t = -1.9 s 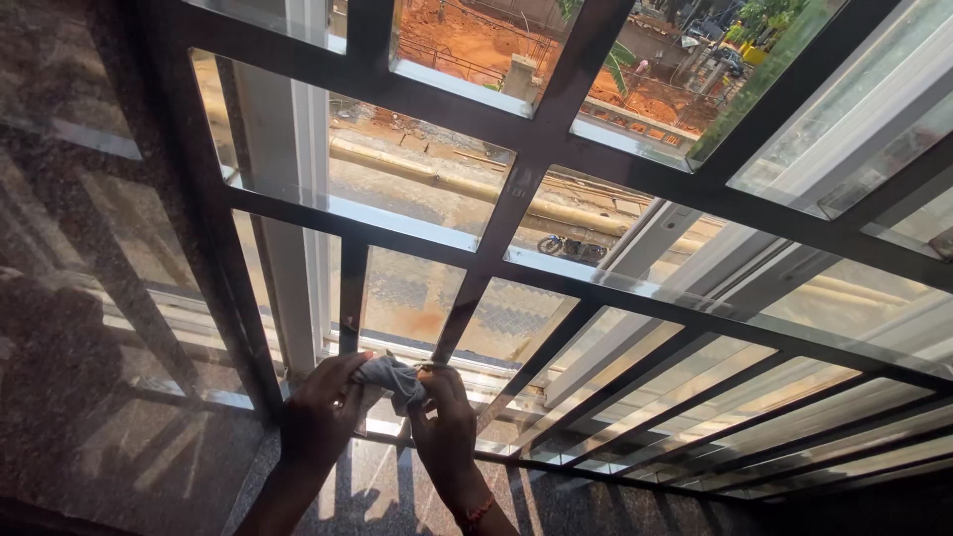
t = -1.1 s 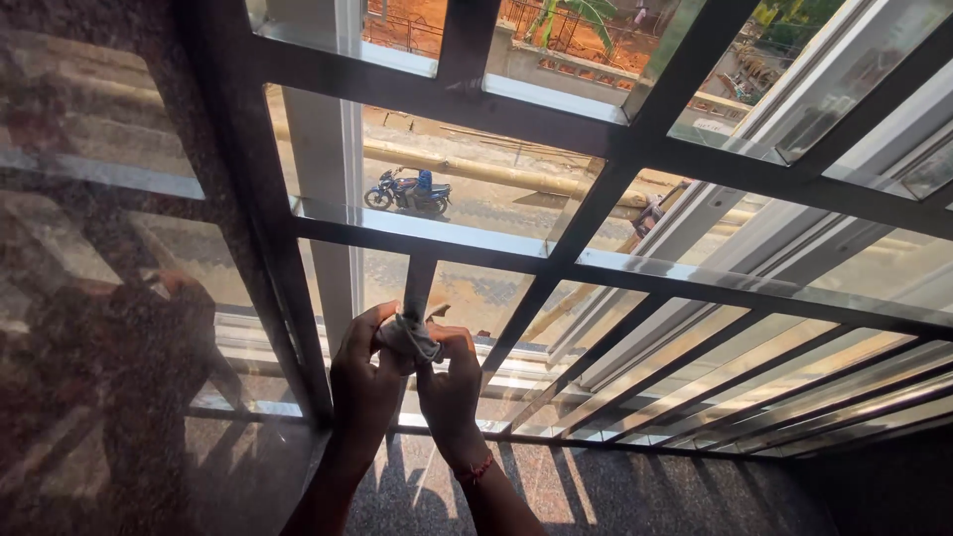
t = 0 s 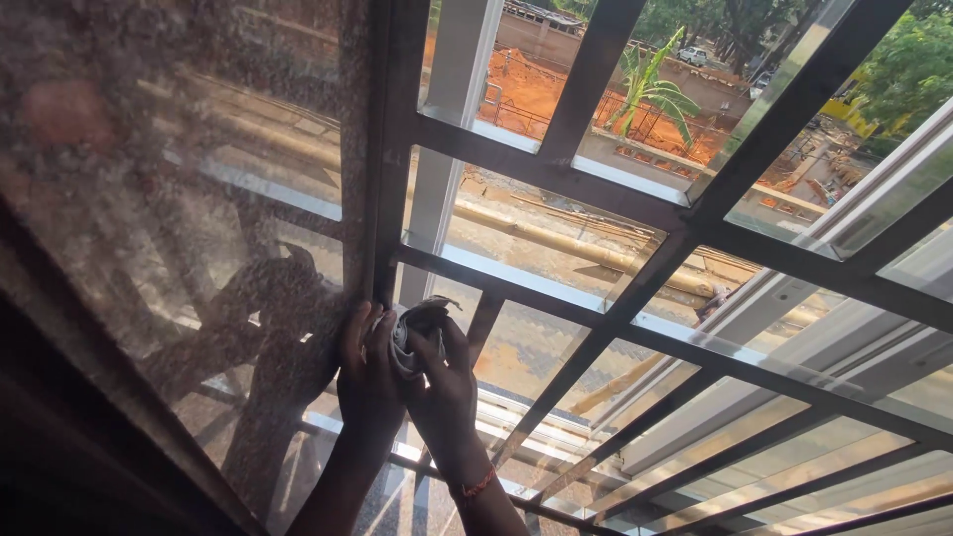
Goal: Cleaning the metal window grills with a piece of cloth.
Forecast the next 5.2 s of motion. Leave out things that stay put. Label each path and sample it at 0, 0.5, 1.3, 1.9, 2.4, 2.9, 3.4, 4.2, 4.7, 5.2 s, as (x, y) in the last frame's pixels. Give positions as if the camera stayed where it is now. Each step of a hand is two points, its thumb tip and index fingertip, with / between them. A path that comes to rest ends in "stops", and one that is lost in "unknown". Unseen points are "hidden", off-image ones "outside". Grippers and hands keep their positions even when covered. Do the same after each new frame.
grey cleaning cloth: (417, 332) (486, 288) (900, 454) (739, 396) (745, 272) (667, 313) (901, 405) outside (861, 397) outside
left hand: (412, 344)/(388, 317) (480, 301)/(452, 255) (946, 500)/outside (690, 380)/(693, 386) (727, 256)/(718, 251) (642, 320)/(648, 306) (934, 418)/(951, 410) outside (859, 428)/(894, 409) outside
right hand: (406, 354)/(412, 331) (496, 316)/(497, 278) outside (751, 430)/(784, 403) (760, 283)/(796, 267) (663, 348)/(676, 344) (903, 417)/(930, 412) outside (871, 453)/(893, 455) outside

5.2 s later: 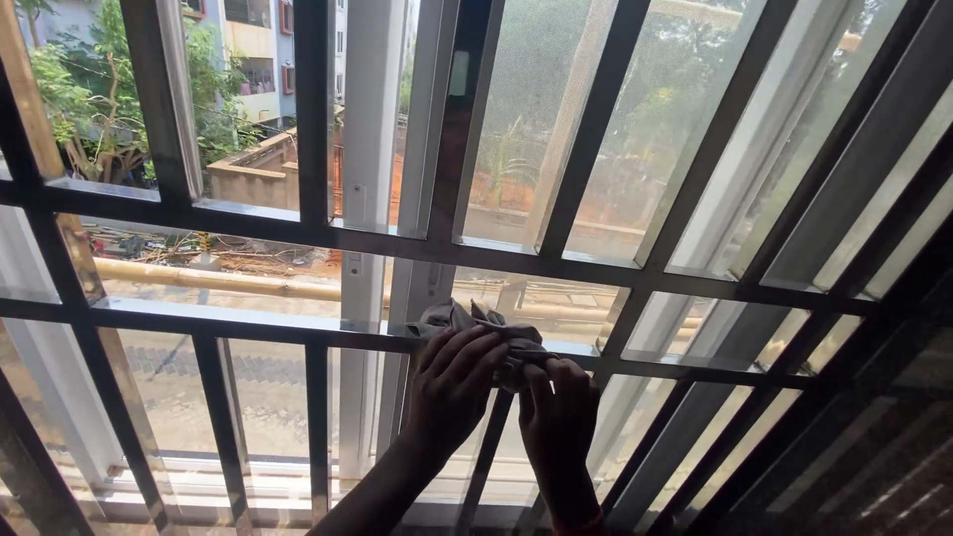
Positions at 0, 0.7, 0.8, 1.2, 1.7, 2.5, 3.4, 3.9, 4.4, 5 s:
grey cleaning cloth: (494, 339) (371, 333) (347, 329) (428, 343) (450, 344) (429, 338) (433, 402) (407, 434) (426, 395) (435, 396)
left hand: (491, 367)/(500, 343) (364, 354)/(369, 340) (335, 351)/(336, 337) (412, 358)/(423, 346) (424, 368)/(440, 349) (412, 362)/(422, 343) (416, 430)/(408, 416) (398, 496)/(384, 434) (399, 428)/(401, 380) (407, 409)/(398, 397)
right hand: (523, 382)/(530, 369) (415, 373)/(420, 360) (387, 369)/(392, 355) (466, 381)/(469, 369) (482, 384)/(489, 374) (466, 381)/(470, 370) (458, 426)/(464, 401) (397, 447)/(405, 421) (416, 415)/(428, 395) (437, 413)/(459, 390)

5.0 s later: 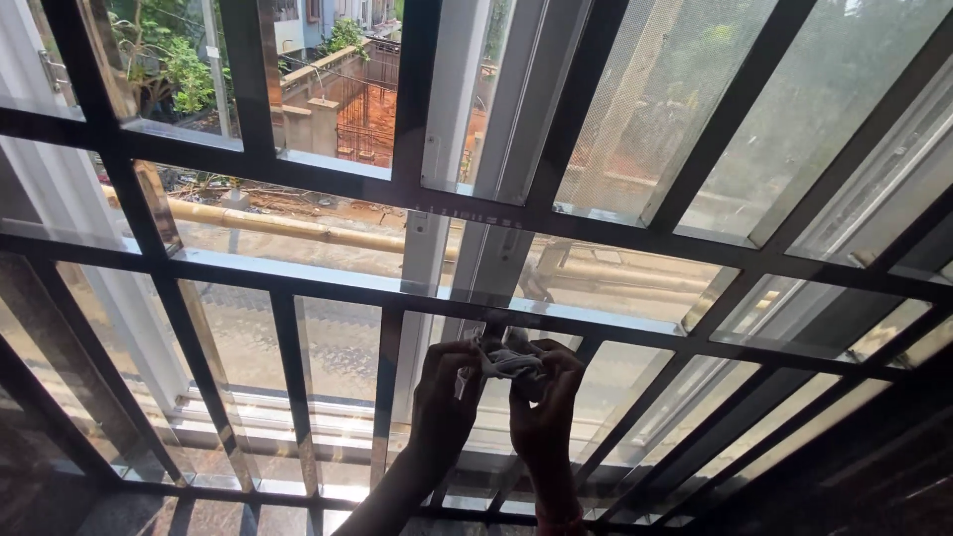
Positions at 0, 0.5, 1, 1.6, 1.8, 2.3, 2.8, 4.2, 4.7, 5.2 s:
grey cleaning cloth: (512, 359) (478, 372) (373, 356) (378, 349) (386, 354) (511, 396) (581, 419) (552, 401) (555, 399) (568, 385)
left hand: (484, 370)/(476, 358) (430, 368)/(424, 362) (363, 387)/(322, 352) (363, 381)/(349, 338) (378, 387)/(367, 354) (512, 417)/(493, 385) (576, 431)/(569, 414) (539, 412)/(529, 375) (560, 421)/(539, 375) (575, 412)/(553, 357)
right hand: (512, 375)/(535, 354) (490, 379)/(506, 357) (382, 366)/(395, 356) (382, 368)/(389, 357) (388, 376)/(395, 359) (534, 408)/(543, 398) (596, 434)/(596, 415) (572, 401)/(576, 391) (566, 410)/(574, 397) (568, 393)/(585, 381)

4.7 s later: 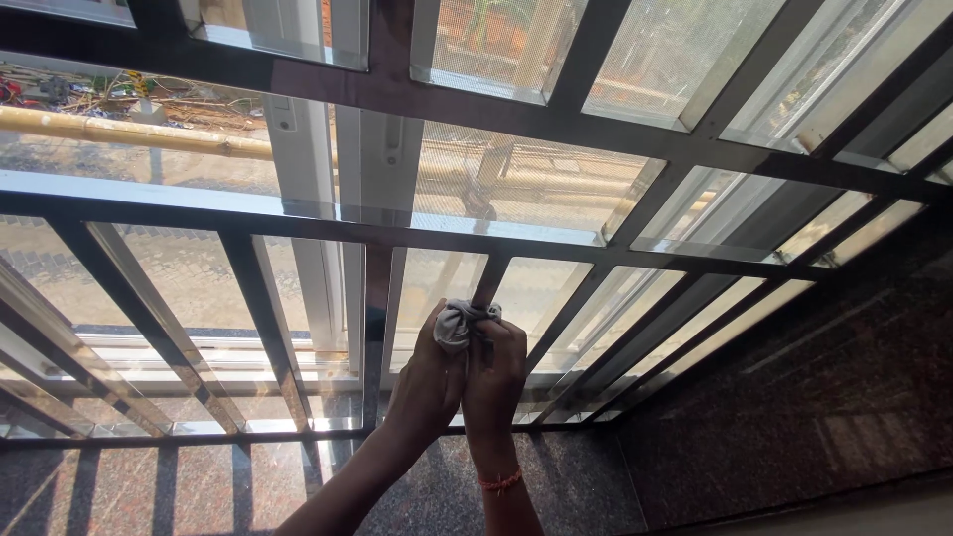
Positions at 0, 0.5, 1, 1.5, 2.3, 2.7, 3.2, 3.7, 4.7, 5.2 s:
grey cleaning cloth: (459, 323) (470, 308) (508, 290) (493, 277) (450, 314) (491, 292) (479, 297) (461, 319) (465, 335) (477, 310)
left hand: (463, 347)/(440, 298) (476, 337)/(448, 277) (483, 333)/(478, 284) (488, 296)/(461, 244) (430, 317)/(442, 302) (474, 302)/(477, 252) (452, 298)/(455, 251) (444, 312)/(442, 271) (448, 348)/(445, 310) (473, 324)/(451, 289)
right hand: (472, 334)/(479, 320) (473, 315)/(492, 302) (489, 282)/(518, 270) (481, 284)/(516, 270) (445, 319)/(470, 304) (480, 297)/(510, 281) (475, 304)/(500, 284) (465, 340)/(474, 330) (454, 333)/(488, 306) (472, 311)/(501, 288)

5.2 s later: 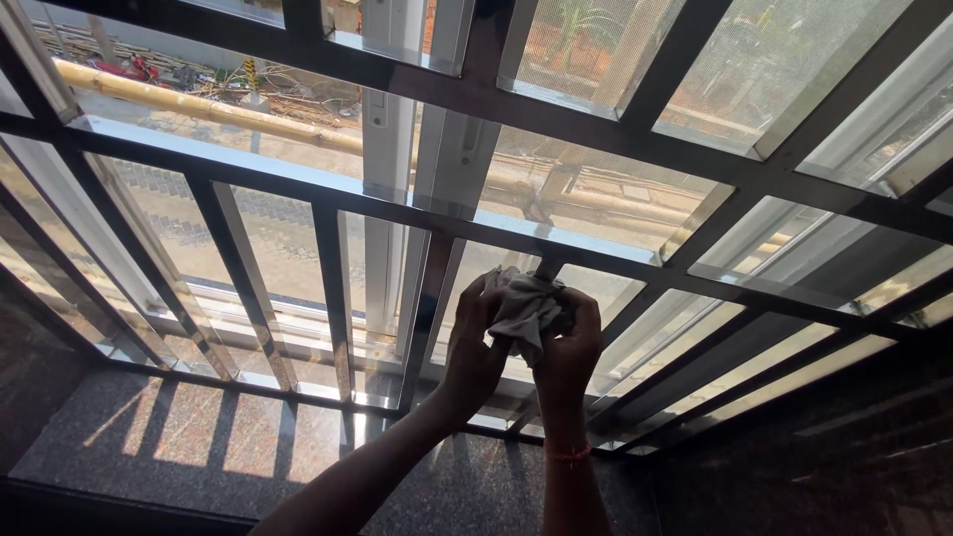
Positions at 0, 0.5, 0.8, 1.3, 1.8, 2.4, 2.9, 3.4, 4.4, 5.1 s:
grey cleaning cloth: (526, 311) (609, 350) (609, 357) (645, 328) (746, 341) (818, 375) (705, 394) (767, 351) (455, 396) (448, 273)
left hand: (520, 324)/(504, 287) (579, 368)/(583, 340) (602, 356)/(603, 320) (620, 341)/(626, 306) (702, 369)/(707, 338) (792, 410)/(800, 371) (698, 421)/(685, 397) (747, 399)/(750, 340) (445, 462)/(445, 439) (409, 301)/(415, 277)
right hand: (521, 311)/(552, 294) (634, 348)/(650, 334) (610, 360)/(634, 336) (643, 320)/(683, 310) (752, 340)/(802, 340) (802, 373)/(864, 369) (720, 416)/(726, 402) (772, 364)/(806, 353) (468, 374)/(466, 368) (428, 294)/(464, 261)

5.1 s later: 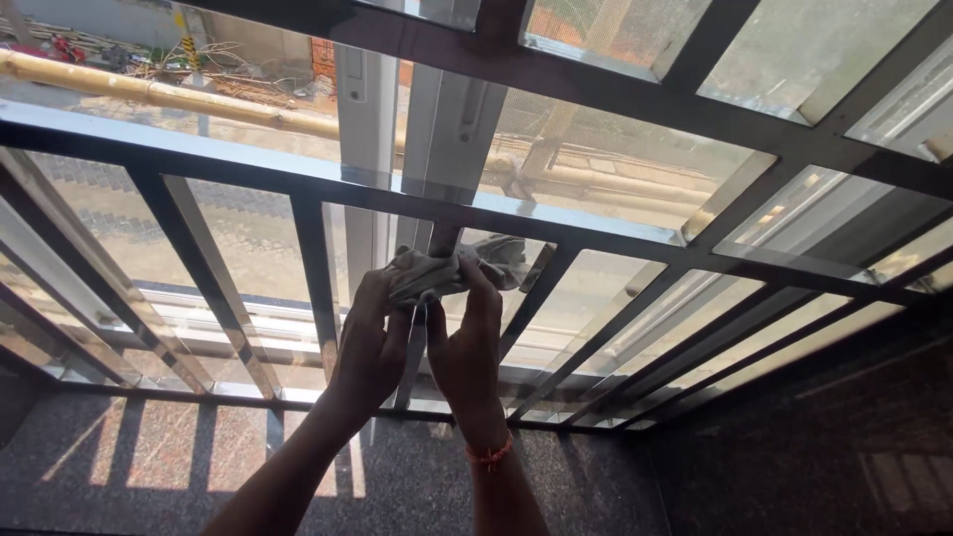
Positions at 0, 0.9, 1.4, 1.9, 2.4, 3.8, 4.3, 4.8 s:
grey cleaning cloth: (447, 272) (408, 308) (388, 260) (396, 343) (417, 279) (418, 301) (413, 296) (409, 328)
left hand: (405, 307)/(409, 278) (383, 321)/(391, 297) (381, 310)/(350, 239) (385, 363)/(386, 362) (393, 306)/(401, 286) (407, 348)/(395, 281) (404, 334)/(402, 283) (389, 345)/(394, 306)
right hand: (425, 297)/(463, 258) (413, 322)/(428, 313) (412, 311)/(447, 283) (397, 355)/(425, 336) (408, 297)/(449, 272) (420, 317)/(441, 283) (410, 319)/(434, 297) (411, 339)/(425, 326)

